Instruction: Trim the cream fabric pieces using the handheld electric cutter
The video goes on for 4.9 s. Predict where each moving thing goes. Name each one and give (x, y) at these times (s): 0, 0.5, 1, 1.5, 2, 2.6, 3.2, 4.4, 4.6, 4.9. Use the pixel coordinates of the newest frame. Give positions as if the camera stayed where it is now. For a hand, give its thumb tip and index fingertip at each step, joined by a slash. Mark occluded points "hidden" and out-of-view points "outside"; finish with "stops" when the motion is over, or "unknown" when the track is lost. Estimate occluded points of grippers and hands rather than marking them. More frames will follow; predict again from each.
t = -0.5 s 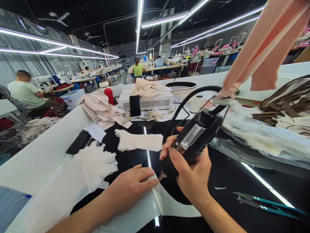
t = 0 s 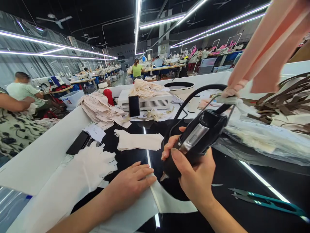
black handheld electric cutter: (195, 141) (194, 143) (194, 145) (207, 153) (242, 170) (223, 164) (214, 157) (250, 133) stops
cream fabric piece: (147, 203) (149, 204) (149, 205) (149, 206) (148, 192) (148, 192) (147, 191) (154, 195) (160, 192) (161, 183)
left hand: (141, 177)/(155, 179) (150, 185)/(160, 190) (153, 190)/(160, 191) (149, 187)/(159, 191) (156, 201)/(169, 205) (157, 202)/(170, 206) (154, 199)/(171, 203) (158, 173)/(159, 173) (164, 169)/(161, 162) (155, 158)/(147, 149)
right hand: (165, 144)/(177, 138) (165, 147)/(176, 143) (167, 148)/(175, 145) (174, 153)/(185, 146) (194, 170)/(205, 161) (182, 162)/(193, 158) (178, 156)/(189, 150) unknown

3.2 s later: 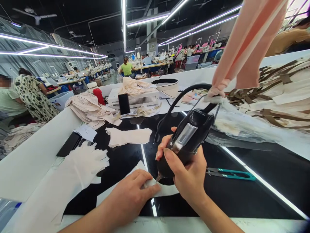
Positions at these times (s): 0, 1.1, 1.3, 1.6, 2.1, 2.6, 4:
black handheld electric cutter: (186, 140) (212, 118) stops
cream fabric piece: (137, 180) (143, 183) (148, 178) (149, 170) (130, 143) (130, 135) (127, 136)
left hand: (145, 186)/(159, 188) (148, 163)/(148, 163) (151, 158)/(150, 152) (143, 150)/(137, 143) (118, 128)/(115, 127) (121, 130)/(118, 127) (77, 152)/(78, 156)

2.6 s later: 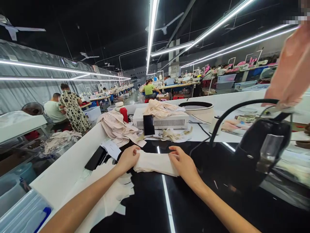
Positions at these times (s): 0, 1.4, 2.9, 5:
black handheld electric cutter: (259, 152) (259, 152) (259, 152) (244, 164)
cream fabric piece: hidden (97, 197) (134, 220) (162, 211)
left hand: (143, 153)/(140, 149) (100, 169)/(100, 174) (145, 188)/(138, 193) outside
right hand: (171, 153)/(166, 149) (152, 197)/(146, 205) (143, 230)/outside (215, 167)/(249, 137)

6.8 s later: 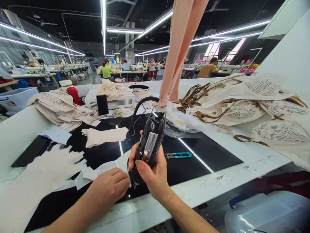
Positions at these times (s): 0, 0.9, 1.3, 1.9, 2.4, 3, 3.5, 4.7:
black handheld electric cutter: (148, 146) (152, 141) stops
left hand: (130, 182)/(130, 189) (131, 183)/(130, 188) (133, 187)/(129, 188) (131, 181)/(130, 186) (133, 185)/(128, 187) (130, 179)/(128, 186) (129, 184)/(128, 187) (129, 184)/(128, 182)
right hand: (135, 159)/(138, 147) (137, 152)/(142, 145) (140, 151)/(146, 138) (140, 154)/(144, 147) (139, 151)/(145, 143) (139, 153)/(144, 145) (139, 154)/(143, 145) (137, 152)/(144, 146)

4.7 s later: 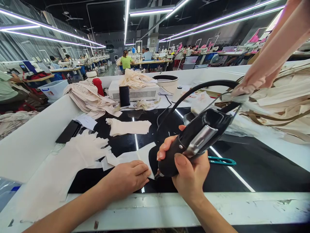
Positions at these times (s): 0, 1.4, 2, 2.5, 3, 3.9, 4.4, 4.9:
black handheld electric cutter: (194, 140) (190, 141) (200, 126) (197, 126) (195, 125) (197, 126) (198, 128) (199, 131)
cream fabric piece: (132, 160) (132, 159) (133, 172) stops
left hand: (150, 178)/(149, 176) (149, 177)/(152, 173) (153, 180)/(152, 179) (156, 173)/(157, 169) (155, 173)/(158, 168) (156, 172)/(156, 171) (156, 172)/(157, 171) (153, 172)/(156, 172)
right hand: (173, 150)/(178, 143) (166, 146)/(172, 142) (180, 124)/(184, 126) (177, 127)/(182, 127) (178, 128)/(181, 126) (177, 128)/(183, 129) (178, 130)/(182, 128) (176, 134)/(181, 132)

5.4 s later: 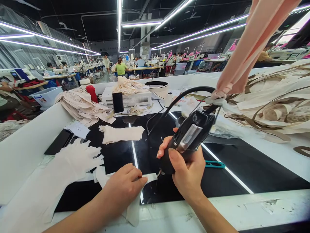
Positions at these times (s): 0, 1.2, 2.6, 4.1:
black handheld electric cutter: (187, 140) (188, 138) (185, 141) (194, 150)
left hand: (140, 179)/(145, 183) (141, 180)/(150, 183) (140, 181)/(147, 185) (125, 185)/(137, 186)
right hand: (165, 144)/(171, 141) (165, 142)/(174, 132) (163, 148)/(168, 135) (167, 157)/(174, 144)

